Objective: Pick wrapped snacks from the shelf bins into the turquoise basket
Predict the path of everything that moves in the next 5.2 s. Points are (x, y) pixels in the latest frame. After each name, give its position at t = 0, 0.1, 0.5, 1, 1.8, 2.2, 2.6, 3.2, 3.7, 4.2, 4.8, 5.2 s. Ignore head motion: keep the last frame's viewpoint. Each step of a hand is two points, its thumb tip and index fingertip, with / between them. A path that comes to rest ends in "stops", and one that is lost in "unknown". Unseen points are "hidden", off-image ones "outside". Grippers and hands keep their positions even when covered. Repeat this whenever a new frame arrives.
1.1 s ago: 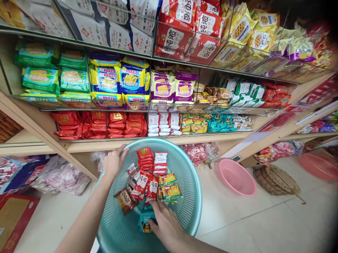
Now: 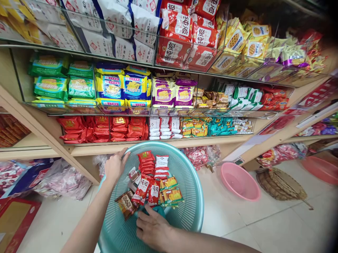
red snack pack with white label: (154, 193) (154, 193) (154, 193) (154, 193) (154, 193) (154, 193) (152, 195) (155, 190) (159, 187) (156, 190) (153, 193) (155, 187)
right hand: (143, 237)/(143, 234) (145, 236)/(145, 234) (151, 235)/(153, 235) (148, 242)/(141, 225) (160, 183)/(157, 185) (157, 185)/(154, 181) (158, 182)/(156, 181) (159, 181)/(158, 184) (163, 173)/(161, 176) unknown

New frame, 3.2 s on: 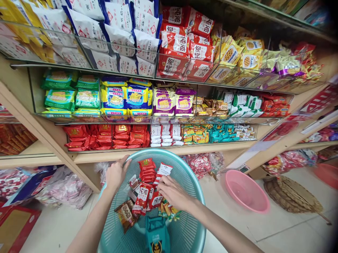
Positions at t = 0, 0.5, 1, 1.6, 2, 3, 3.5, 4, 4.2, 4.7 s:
right hand: (160, 190)/(159, 193) (164, 182)/(162, 185) unknown

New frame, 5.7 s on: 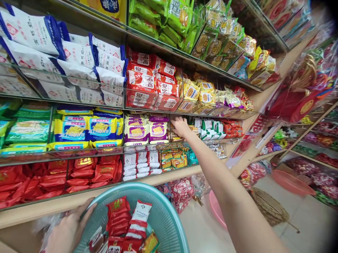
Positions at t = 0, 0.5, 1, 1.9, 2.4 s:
small brown and gold snack packet: hidden (183, 128) (175, 183) outside outside
right hand: (173, 128)/(171, 122) (183, 129)/(180, 126) (180, 183)/(183, 168) outside outside

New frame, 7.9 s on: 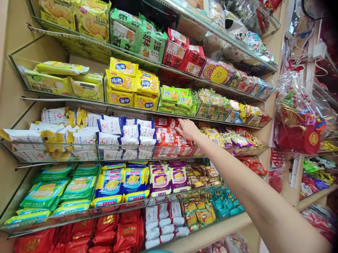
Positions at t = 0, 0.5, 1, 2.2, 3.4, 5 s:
red snack pack with white label: (175, 124) (177, 124) (184, 127) outside outside outside
right hand: (175, 128)/(177, 120) (181, 128)/(178, 120) (187, 133)/(186, 124) outside outside outside

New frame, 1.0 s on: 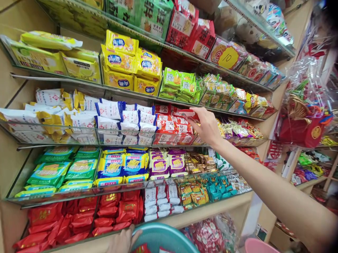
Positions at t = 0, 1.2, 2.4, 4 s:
red snack pack with white label: (185, 113) outside outside outside
right hand: (188, 120)/(187, 111) outside outside outside

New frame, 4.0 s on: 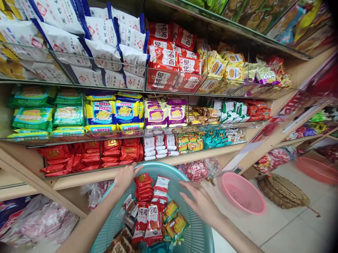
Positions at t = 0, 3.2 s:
right hand: (182, 192)/(178, 184) (226, 132)/(223, 128)

